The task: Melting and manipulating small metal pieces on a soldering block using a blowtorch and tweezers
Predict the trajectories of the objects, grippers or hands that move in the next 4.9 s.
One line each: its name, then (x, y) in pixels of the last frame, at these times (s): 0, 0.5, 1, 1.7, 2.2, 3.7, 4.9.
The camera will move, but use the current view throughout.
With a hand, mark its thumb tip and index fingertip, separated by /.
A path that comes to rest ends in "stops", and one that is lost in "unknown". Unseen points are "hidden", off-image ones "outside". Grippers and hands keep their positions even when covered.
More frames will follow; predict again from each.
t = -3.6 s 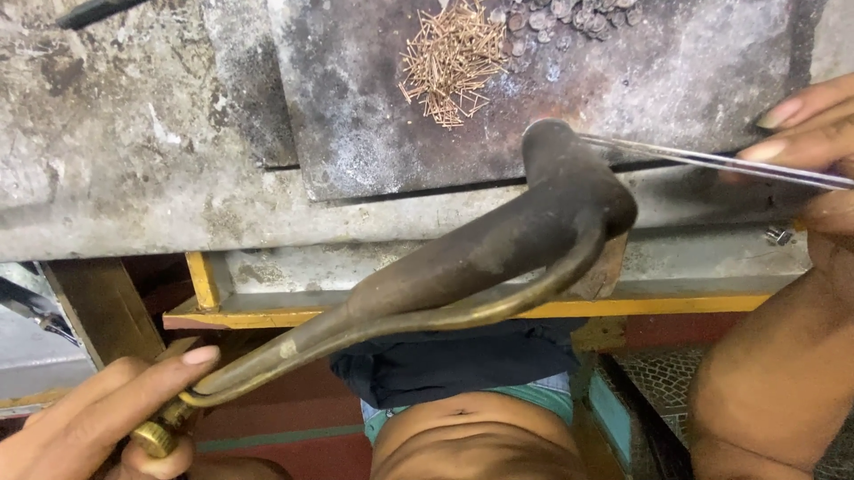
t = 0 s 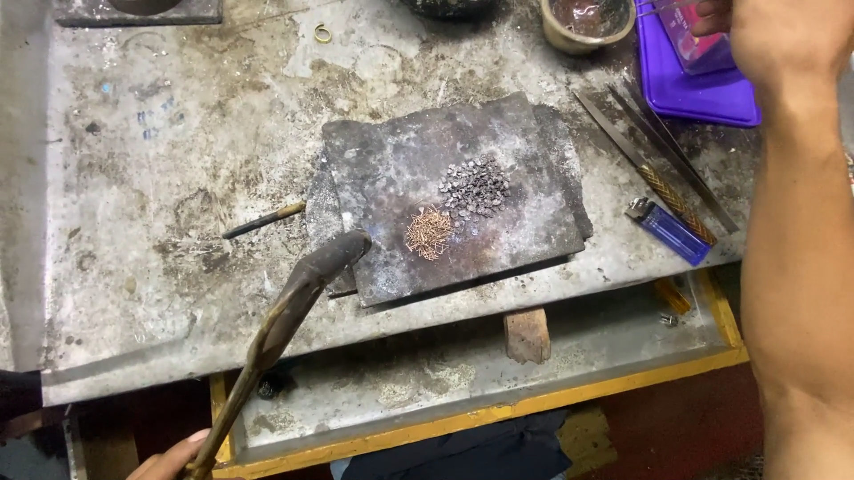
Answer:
brass blowtorch: (274, 333) (272, 338) (270, 339) (284, 357) (303, 353) (368, 418) (412, 388)
steel tweezers: (660, 7) hidden hidden (685, 103) (600, 215) (592, 277) (593, 272)
round ceramic bowl: (587, 17) (587, 33) (587, 51) (529, 106) (521, 130) stops
left hand: outside/(211, 425) outside/(213, 427) outside/(216, 438) outside/(214, 456) outside/(215, 445) outside/(250, 470) outside/(288, 428)

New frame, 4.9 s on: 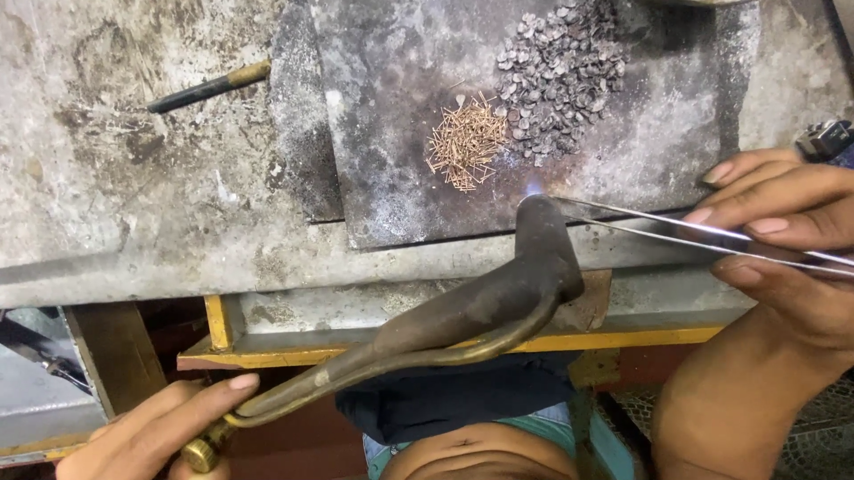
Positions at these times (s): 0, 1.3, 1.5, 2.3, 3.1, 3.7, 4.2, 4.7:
brass blowtorch: (414, 333) (249, 295) (254, 293) (406, 342) (428, 330) (434, 347) (437, 332) (438, 334)
steel tweezers: (714, 239) (671, 203) (674, 186) (716, 238) (706, 240) (697, 233) stops
left hand: (201, 429)/(256, 373) (155, 464)/(193, 423) (168, 454)/(162, 389) (200, 448)/(250, 386) (218, 440)/(263, 375) (207, 443)/(258, 387) (213, 431)/(262, 376) (212, 424)/(263, 376)
right hand: (725, 257)/(757, 227) (694, 184)/(740, 201) (701, 159)/(758, 172) (747, 266)/(782, 239) (746, 257)/(736, 246) (741, 241)/(719, 230) stops

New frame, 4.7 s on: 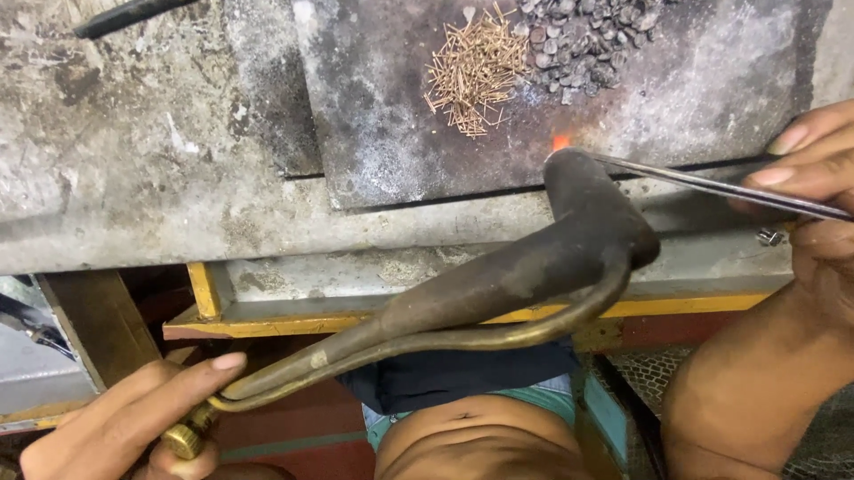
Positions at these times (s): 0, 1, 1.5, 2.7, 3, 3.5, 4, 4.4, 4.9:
brass blowtorch: (443, 301) (442, 304) (427, 312) (257, 267) (224, 232) (218, 238) (255, 243) (352, 281) (402, 290)
steel tweezers: (737, 191) (735, 195) (738, 199) (851, 195) outside (851, 204) (825, 186) (807, 211) (804, 214)
small grey metal disc: hidden hidden hidden hidden hidden hidden (566, 92) (557, 132) (554, 140)
left hand: (189, 401)/(245, 348) (184, 414)/(243, 355) (182, 419)/(226, 355) (159, 447)/(144, 359) (168, 398)/(167, 333) (167, 414)/(168, 337) (167, 441)/(156, 342) (183, 438)/(203, 349) (182, 417)/(235, 349)
right hand: (802, 199)/(762, 191) (787, 219)/(763, 212) (790, 207)/(765, 202) outside outside (781, 214)/outside (748, 198)/outside (752, 226)/(846, 206) (756, 231)/outside

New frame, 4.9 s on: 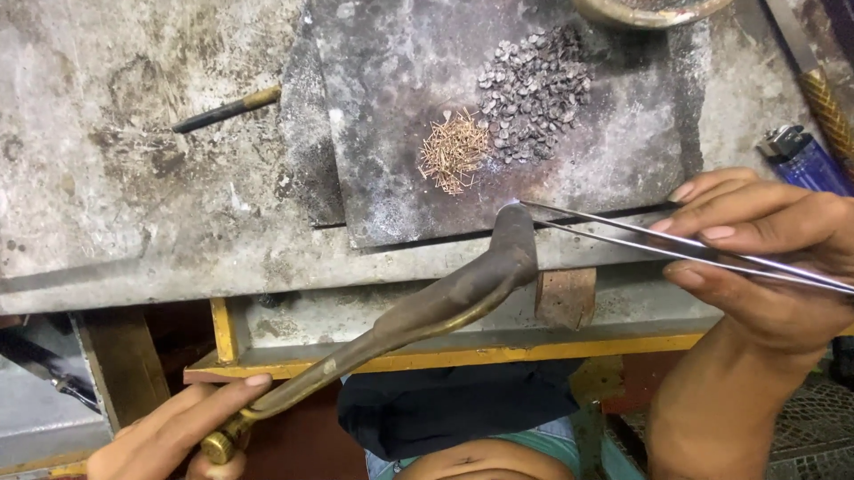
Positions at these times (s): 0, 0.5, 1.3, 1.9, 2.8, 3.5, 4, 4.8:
brass blowtorch: (400, 324) (397, 332) (386, 339) (263, 310) (277, 314) (356, 341) (376, 346) (425, 342)
steel tweezers: (694, 251) (691, 252) (677, 251) (645, 220) (641, 185) (674, 229) (680, 238) (686, 248)
left hand: (213, 433)/(262, 372) (211, 441)/(262, 372) (204, 457)/(250, 382) (185, 477)/(192, 453) (168, 479)/(173, 395) (187, 463)/(217, 380) outside/(238, 387) (210, 438)/(263, 377)
right hand: (667, 265)/(726, 241) (681, 269)/(734, 241) (675, 268)/(708, 239) (660, 208)/(696, 222) (623, 178)/(624, 188) (684, 242)/(728, 231) (692, 254)/(731, 240) (708, 260)/(703, 256)

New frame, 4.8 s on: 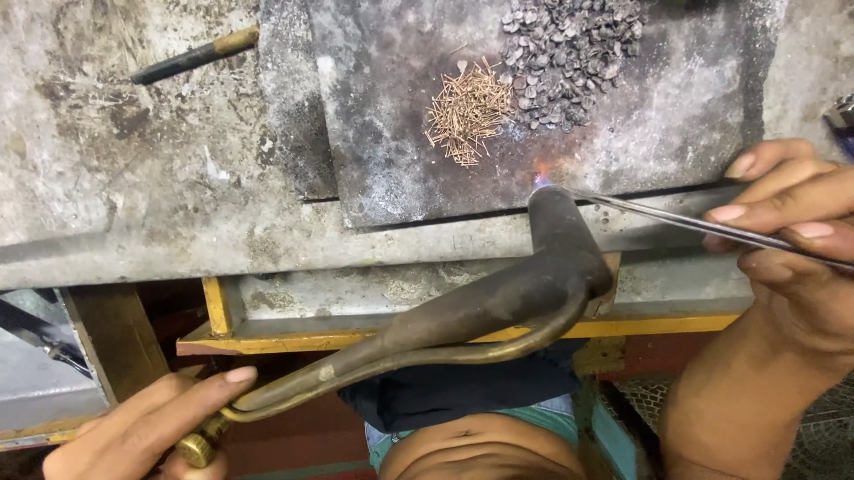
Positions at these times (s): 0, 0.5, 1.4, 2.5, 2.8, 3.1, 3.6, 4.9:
brass blowtorch: (427, 327) (432, 333) (429, 324) (418, 325) (387, 320) (377, 315) (318, 304) (244, 260)
steel tweezers: (727, 232) (720, 233) (710, 228) (707, 230) (705, 228) (707, 230) (708, 228) (753, 214)
left hand: (195, 428)/(251, 364) (200, 420)/(254, 365) (211, 425)/(256, 361) (197, 419)/(245, 363) (176, 442)/(221, 359) (169, 439)/(217, 358) (161, 451)/(189, 367) (178, 451)/(175, 350)
right hand: (752, 248)/(746, 242) (744, 236)/(734, 233) (770, 240)/(732, 229) (753, 235)/(739, 247) (751, 239)/(755, 250) (754, 241)/(768, 248) (757, 247)/(782, 238) (691, 213)/(769, 211)

